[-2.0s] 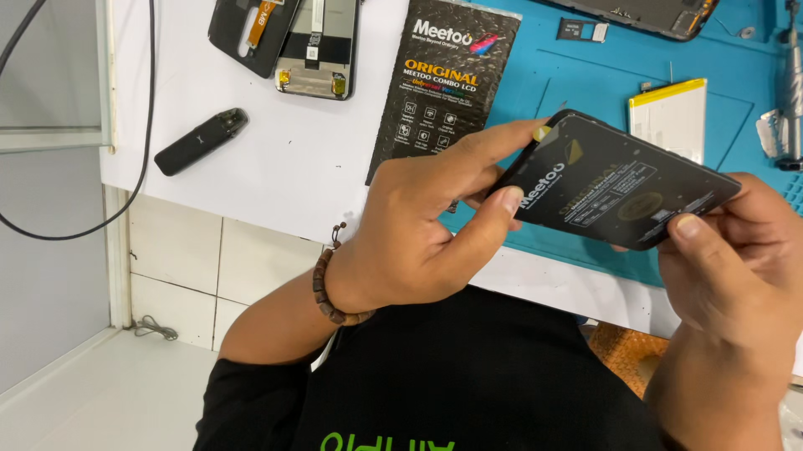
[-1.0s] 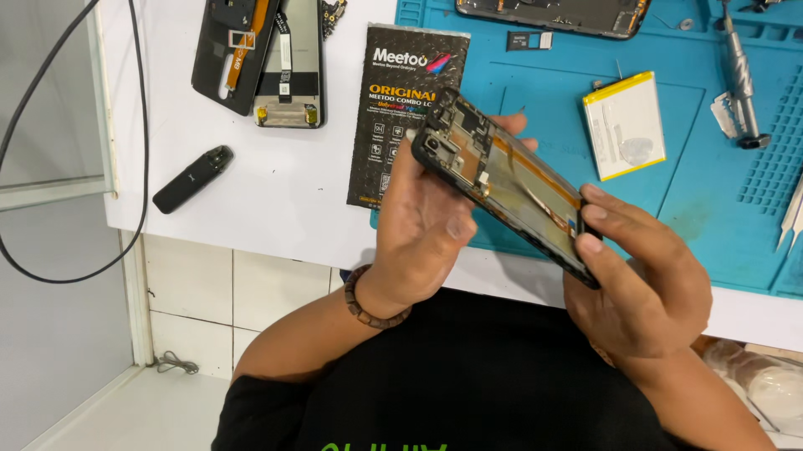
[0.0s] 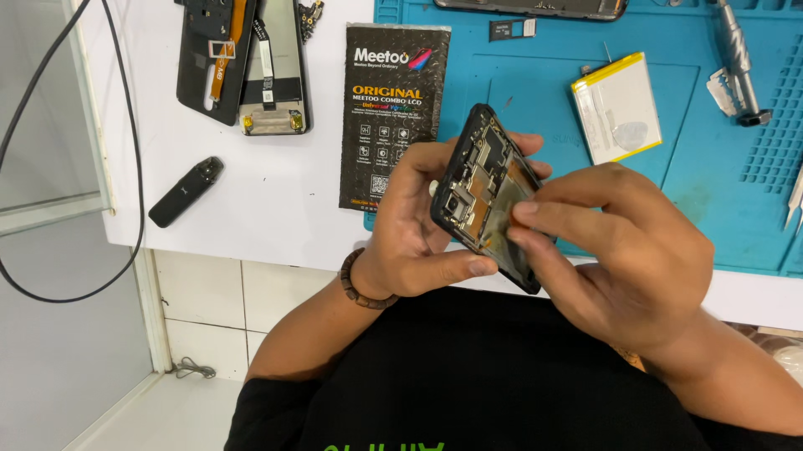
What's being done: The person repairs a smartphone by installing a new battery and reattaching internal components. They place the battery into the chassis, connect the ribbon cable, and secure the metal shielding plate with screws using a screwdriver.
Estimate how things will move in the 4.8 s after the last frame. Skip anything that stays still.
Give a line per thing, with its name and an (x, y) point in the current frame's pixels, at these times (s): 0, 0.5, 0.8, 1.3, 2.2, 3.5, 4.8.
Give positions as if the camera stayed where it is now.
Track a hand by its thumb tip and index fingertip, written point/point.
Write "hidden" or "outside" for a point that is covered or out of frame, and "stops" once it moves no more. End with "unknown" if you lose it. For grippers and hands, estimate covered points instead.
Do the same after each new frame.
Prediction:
opened black smartphone chassis: (492, 198) (495, 200) (494, 200) (490, 198) (544, 143) (543, 159) (556, 170)
left hand: (489, 265)/(478, 162) (492, 278)/(456, 129) (487, 276)/(464, 146) (483, 274)/(466, 140) (526, 228)/(516, 145) (520, 184)/(523, 149) (522, 185)/(531, 180)
right hand: (516, 231)/(527, 211) (515, 230)/(501, 224) (517, 227)/(498, 226) (517, 234)/(498, 222) (564, 192)/(581, 160) (548, 216)/(565, 157) (533, 207)/(557, 140)

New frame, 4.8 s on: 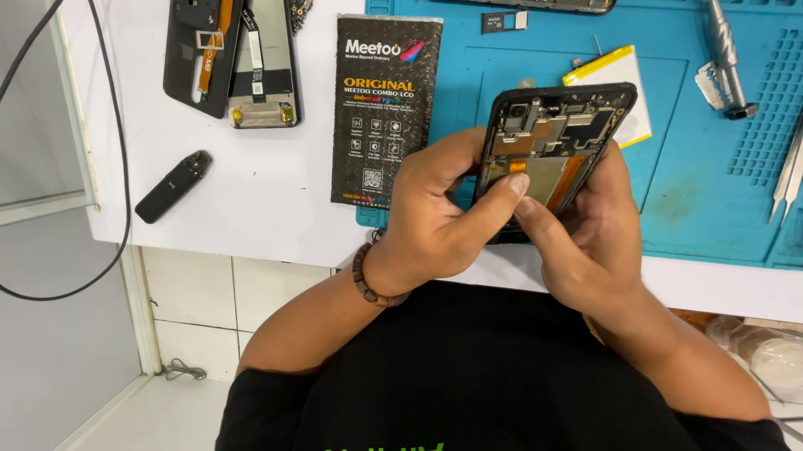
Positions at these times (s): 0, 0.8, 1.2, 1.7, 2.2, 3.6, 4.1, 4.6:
opened black smartphone chassis: (548, 160) (555, 158) (554, 160) (548, 160) (545, 164) (513, 175) (508, 174) (512, 181)
left hand: (515, 174)/(523, 170) (514, 170)/(508, 186) (512, 166)/(514, 173) (507, 162)/(515, 168) (506, 161)/(509, 178) (487, 170)/(476, 180) (489, 163)/(497, 144) (493, 167)/(506, 157)
right hand: (525, 198)/(549, 131) (531, 182)/(548, 142) (525, 184)/(543, 146) (518, 186)/(539, 145) (516, 188)/(536, 147) outside unknown

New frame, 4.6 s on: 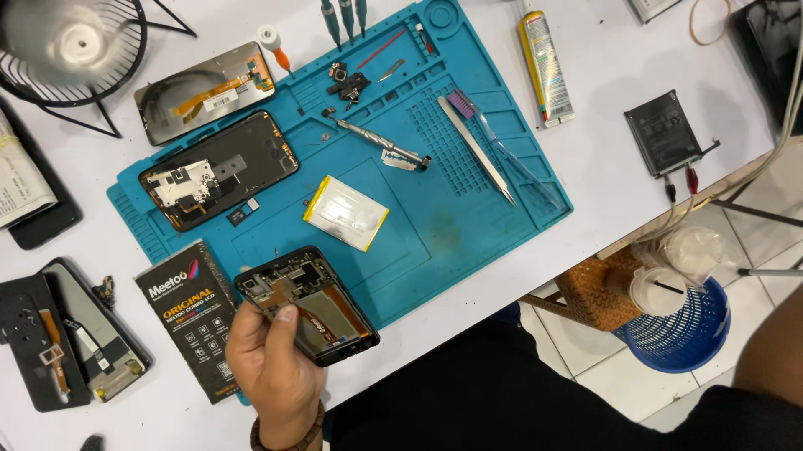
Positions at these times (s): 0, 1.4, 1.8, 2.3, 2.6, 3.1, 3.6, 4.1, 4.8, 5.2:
opened black smartphone chassis: (309, 307) (308, 312) (311, 312) (313, 310) (313, 309) (313, 310) (319, 311) (317, 328) (322, 359) (305, 339)
pink tape dispenser: hidden (607, 128) (607, 124) (597, 122) (595, 124) (591, 126) stops
piece of clear tape: hidden hidden hidden hidden hidden hidden hidden (660, 181) (472, 243) (339, 288)
left hand: (285, 309)/(290, 295) (287, 315)/(290, 294) (289, 316)/(289, 292) (291, 316)/(292, 291) (290, 314)/(295, 294) (292, 315)/(292, 291) (297, 313)/(306, 299) (292, 319)/(300, 291) (299, 349)/(311, 306) (277, 327)/(284, 295)
right hand: (680, 128)/(726, 89) (639, 141)/(643, 157) (639, 142)/(638, 150) (640, 164)/(634, 164) (639, 164)/(634, 167) (640, 160)/(628, 165) (632, 156)/(620, 162) (656, 174)/(655, 170) (344, 294)/(345, 294) (341, 286)/(324, 259)

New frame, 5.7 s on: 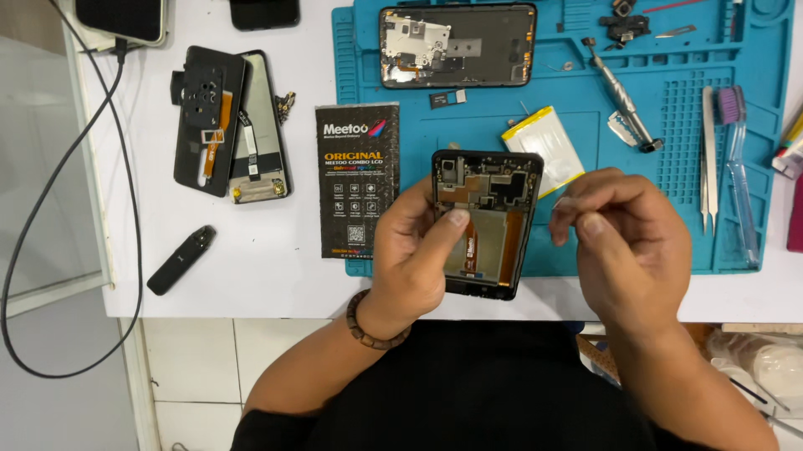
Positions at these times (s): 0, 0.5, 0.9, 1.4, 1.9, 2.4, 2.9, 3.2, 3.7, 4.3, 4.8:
opened black smartphone chassis: (484, 224) (500, 220) (508, 215) (499, 207) (501, 204) (502, 202) (497, 200) (496, 201) (488, 207) (417, 185) (425, 185)
piece of clear tape: (563, 204) (581, 150) (583, 146) hidden hidden hidden hidden hidden hidden hidden hidden
left hand: (460, 211)/(474, 184) (476, 221)/(489, 209) (490, 231)/(498, 201) (485, 224)/(493, 201) (486, 224)/(492, 209) (487, 225)/(493, 201) (479, 225)/(485, 196) (477, 230)/(485, 200) (462, 218)/(471, 202) (395, 188)/(400, 159) (406, 197)/(405, 163)
right hand: (580, 217)/(578, 207) (499, 226)/(588, 175) (506, 217)/(594, 168) (513, 224)/(508, 227) (496, 215)/(502, 219) (495, 209)/(503, 218) (484, 211)/(500, 214) (489, 214)/(528, 212) (497, 203)/(528, 211) (529, 191)/(564, 144) (555, 172)/(569, 151)

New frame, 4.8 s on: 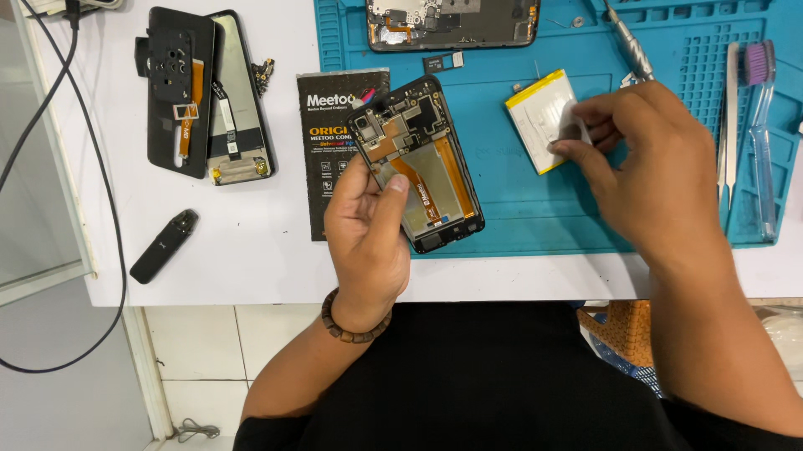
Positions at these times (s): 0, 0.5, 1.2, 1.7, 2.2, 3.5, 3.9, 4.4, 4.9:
opened black smartphone chassis: (418, 164) (415, 172) (420, 172) (448, 163) (441, 171) (380, 165) (389, 163) (413, 163) (451, 164)
silver battery with yellow edges: (547, 120) (547, 120) (547, 120) (547, 120) (547, 120) (531, 181) (529, 178) (536, 184) (507, 194)
white plastic pry pick: (571, 135) (564, 135) (593, 130) (614, 126) stops
left hand: (397, 178)/(396, 139) (398, 185)/(397, 147) (403, 185)/(399, 146) (442, 199)/(419, 139) (429, 194)/(397, 143) (362, 193)/(317, 138) (371, 192)/(327, 136) (395, 194)/(351, 128) (431, 207)/(410, 144)
right hand: (559, 146)/(576, 122) (571, 146)/(570, 120) (617, 139)/(632, 125) (512, 193)/(511, 161) (544, 154)/(595, 91) (522, 216)/(530, 169) (507, 205)/(538, 147) (515, 211)/(544, 143) (494, 218)/(539, 141)

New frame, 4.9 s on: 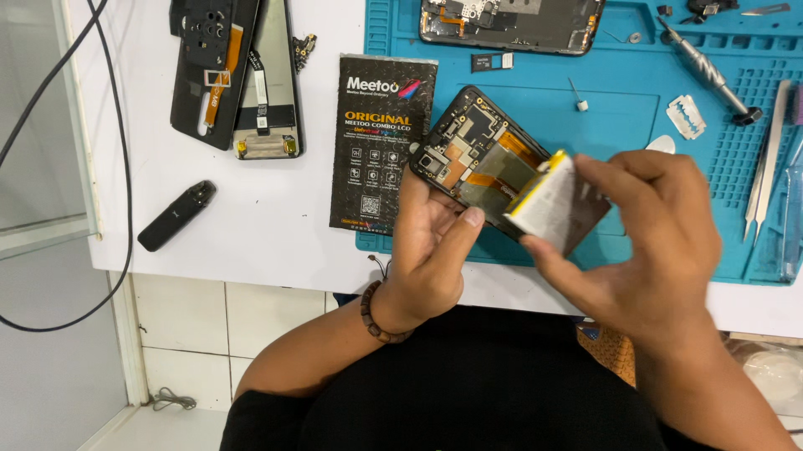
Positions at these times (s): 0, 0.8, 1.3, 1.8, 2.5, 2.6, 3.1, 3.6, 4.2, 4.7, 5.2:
opened black smartphone chassis: (502, 168) (509, 179) (516, 194) (531, 217) (540, 224) (542, 225) (544, 221) (540, 220) (531, 219) (536, 199) (542, 221)
silver battery with yellow edges: (560, 207) (529, 202) (532, 222) (539, 246) (545, 250) (547, 250) (548, 252) (540, 251) (531, 249) (555, 207) (555, 223)
left hand: (475, 209)/(461, 142) (489, 216)/(484, 167) (502, 229)/(494, 171) (516, 256)/(507, 197) (523, 263)/(518, 205) (524, 264)/(524, 207) (517, 255)/(516, 176) (499, 233)/(504, 175) (491, 224)/(494, 177) (483, 226)/(460, 173) (494, 251)/(497, 184)
right hand: (533, 228)/(593, 156) (497, 227)/(551, 162) (556, 211)/(568, 198) (565, 219)/(563, 189) (561, 223)/(569, 209) (563, 224)/(572, 209) (570, 212)/(573, 201) (567, 213)/(573, 206) (557, 214)/(561, 196) (542, 255)/(587, 171) (556, 261)/(564, 200)

